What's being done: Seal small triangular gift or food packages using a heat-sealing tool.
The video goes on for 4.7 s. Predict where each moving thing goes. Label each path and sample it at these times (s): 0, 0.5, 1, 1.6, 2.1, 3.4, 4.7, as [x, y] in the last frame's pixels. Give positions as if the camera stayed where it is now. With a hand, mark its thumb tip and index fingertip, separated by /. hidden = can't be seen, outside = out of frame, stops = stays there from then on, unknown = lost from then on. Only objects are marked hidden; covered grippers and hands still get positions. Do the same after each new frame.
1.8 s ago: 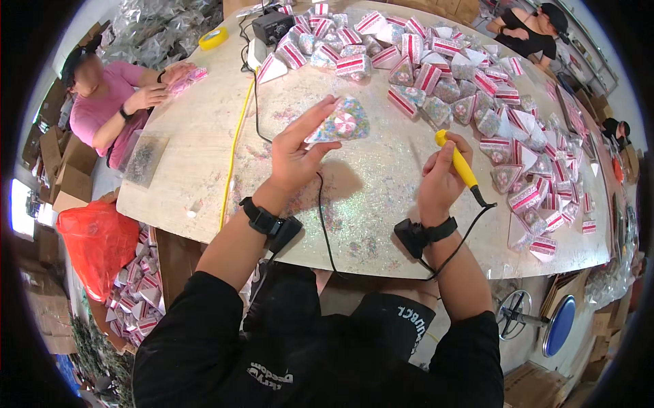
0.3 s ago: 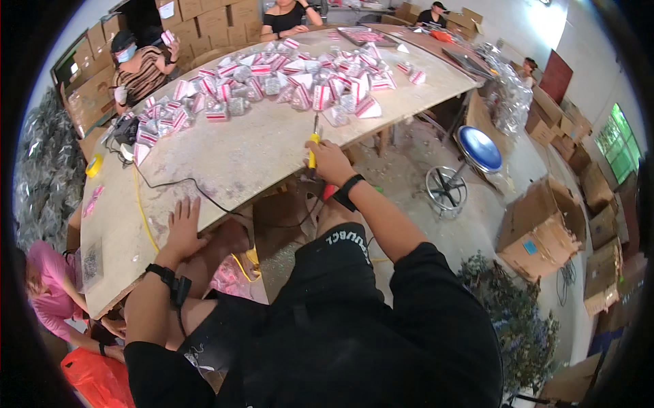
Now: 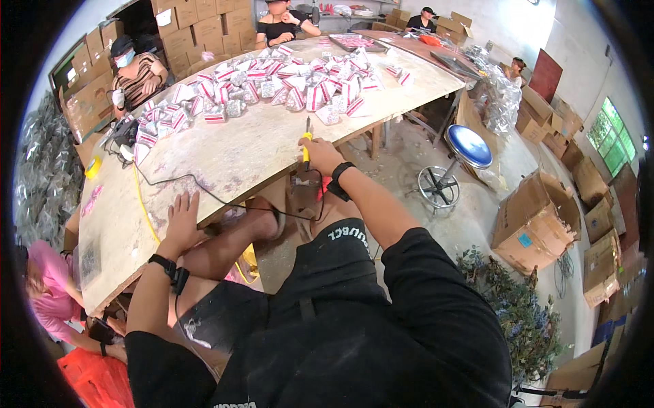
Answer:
yellow soldering iron: [307, 146] [296, 121] [265, 94] [244, 89] [254, 73] [286, 113] [284, 126]
wrapped triangular cake-slice ornament: [215, 114] [215, 114] [215, 114] [215, 114] [215, 114] [204, 154] [215, 154]
left hand: [201, 235]/[195, 192] [203, 233]/[197, 199] [206, 234]/[198, 200] [200, 236]/[195, 198] [202, 203]/[193, 176] [186, 146]/[202, 143] [221, 166]/[209, 148]
right hand: [299, 157]/[301, 143] [281, 133]/[292, 123] [253, 107]/[262, 95] [235, 98]/[241, 93] [245, 68]/[241, 75] [303, 101]/[282, 103] [294, 116]/[280, 121]

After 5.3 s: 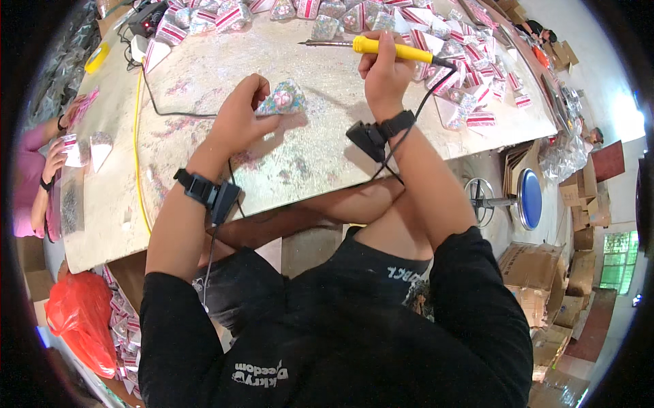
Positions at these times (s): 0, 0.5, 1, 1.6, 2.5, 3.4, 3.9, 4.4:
yellow soldering iron: [374, 46] [388, 86] [387, 105] [376, 106] [377, 111] [381, 107] [367, 102] [386, 82]
wrapped triangular cake-slice ornament: [282, 99] [281, 106] [273, 104] [277, 106] [279, 107] [269, 97] [272, 101] [273, 96]
left hand: [275, 115]/[263, 95] [292, 123]/[268, 113] [283, 122]/[268, 88] [277, 127]/[279, 73] [280, 124]/[288, 77] [280, 109]/[271, 72] [274, 119]/[275, 75] [284, 109]/[274, 71]
right hand: [387, 32]/[364, 38] [415, 77]/[384, 77] [413, 93]/[389, 95] [398, 93]/[380, 97] [399, 99]/[381, 102] [403, 97]/[380, 98] [389, 89]/[370, 95] [406, 84]/[391, 75]

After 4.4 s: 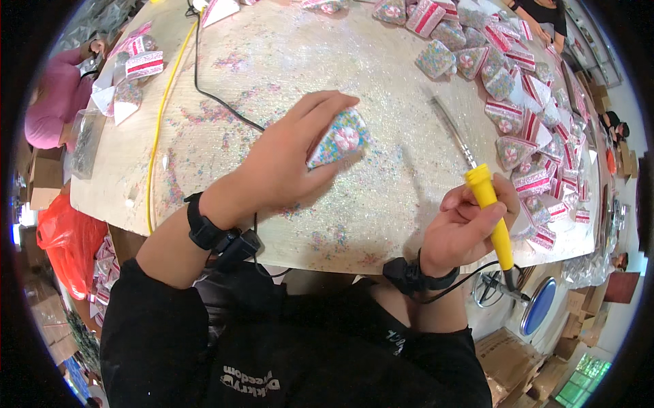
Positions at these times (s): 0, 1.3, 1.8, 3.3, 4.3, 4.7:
yellow soldering iron: [482, 189] [483, 179] [467, 177] [465, 204] [431, 210] [432, 211]
wrapped triangular cake-slice ornament: [219, 11] [219, 11] [238, 14] [319, 140] stops
left hand: [348, 158]/[353, 101] [190, 34]/[194, 2] [234, 32]/outside [317, 157]/[328, 88] [322, 162]/[336, 87] [335, 164]/[328, 108]
right hand: [504, 212]/[491, 178] [477, 185]/[483, 167] [447, 181]/[467, 167] [488, 224]/[480, 191] [441, 249]/[446, 195] [446, 241]/[450, 194]

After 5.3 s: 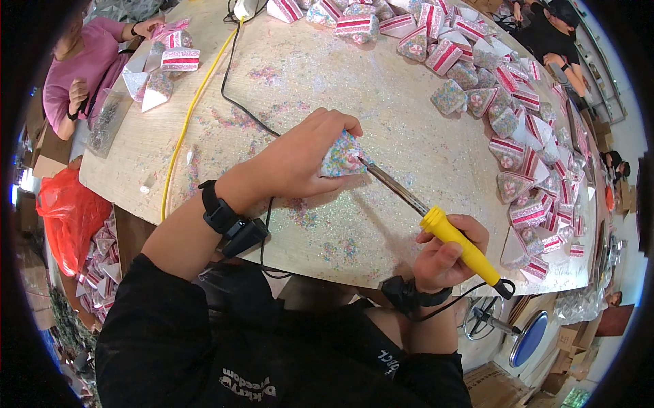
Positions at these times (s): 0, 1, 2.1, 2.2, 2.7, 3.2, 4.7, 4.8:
yellow soldering iron: [441, 227] [440, 231] [464, 221] [464, 215] [461, 203] [455, 195] [468, 218] [468, 215]
wrapped triangular cake-slice ornament: [343, 156] [342, 161] [342, 148] [341, 140] [171, 163] hidden hidden hidden
wrapped triangular cake-slice ornament: [413, 45] [413, 45] [413, 45] [413, 45] [413, 45] [413, 45] [448, 52] [448, 53]
wrapped triangular cake-slice ornament: [449, 97] [449, 97] [449, 97] [449, 97] [449, 97] [449, 97] [447, 84] [448, 87]
left hand: [345, 178]/[358, 133] [341, 176]/[363, 142] [341, 169]/[356, 121] [341, 163]/[351, 113] [182, 169]/[157, 135] [81, 246]/[72, 244] [432, 92]/[442, 58] [433, 95]/[444, 61]
right hand: [452, 251]/[458, 216] [453, 249]/[454, 220] [479, 236]/[474, 212] [481, 229]/[475, 207] [457, 209]/[467, 194] [448, 198]/[460, 183] [447, 222]/[465, 210] [447, 221]/[465, 209]

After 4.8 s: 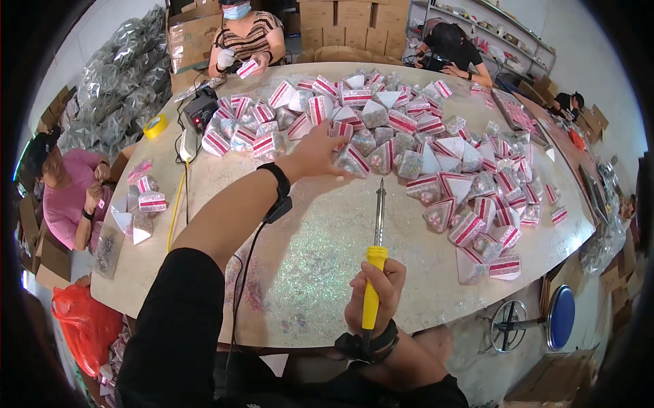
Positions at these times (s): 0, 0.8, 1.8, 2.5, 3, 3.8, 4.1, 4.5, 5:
yellow soldering iron: [375, 265] [376, 264] [382, 290] [376, 289] [372, 287] [369, 287] [375, 290] [358, 299] [342, 294]
wrapped triangular cake-slice ornament: [341, 133] [283, 231] [252, 258] [249, 294] [247, 279] [258, 274] [261, 270] [270, 270] [269, 260]
wrapped triangular cake-slice ornament: [353, 161] [314, 232] [273, 257] stops
left hand: [344, 173]/[344, 139] [300, 235]/[288, 216] [261, 248]/[262, 225] [247, 307]/[261, 268] [251, 274]/[247, 260] [251, 237]/[246, 236] [270, 293]/[279, 251] [282, 286]/[282, 250] [280, 274]/[272, 240]
right hand: [362, 276]/[366, 262] [363, 278]/[372, 259] [399, 303]/[399, 274] [392, 303]/[393, 274] [389, 298]/[391, 272] [386, 301]/[386, 274] [393, 299]/[391, 274] [368, 316]/[376, 283] [352, 319]/[359, 279]

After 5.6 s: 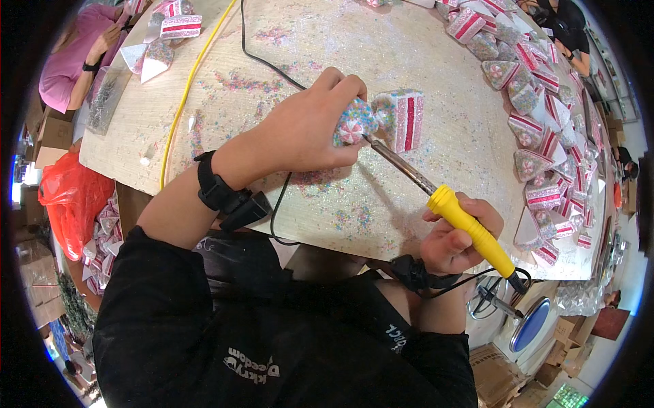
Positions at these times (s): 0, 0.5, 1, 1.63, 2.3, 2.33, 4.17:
yellow soldering iron: [450, 207] [449, 206] [448, 205] [477, 213] [455, 207] [454, 205] [486, 172]
left hand: [353, 143]/[359, 98] [354, 144]/[362, 96] [352, 146]/[361, 99] [360, 147]/[363, 103] [354, 147]/[361, 103] [354, 147]/[362, 103] [109, 210]/[97, 195]
right hand: [458, 249]/[470, 200] [461, 247]/[468, 198] [462, 244]/[467, 195] [499, 238]/[496, 202] [475, 240]/[475, 194] [474, 240]/[474, 194] [479, 186]/[491, 162]

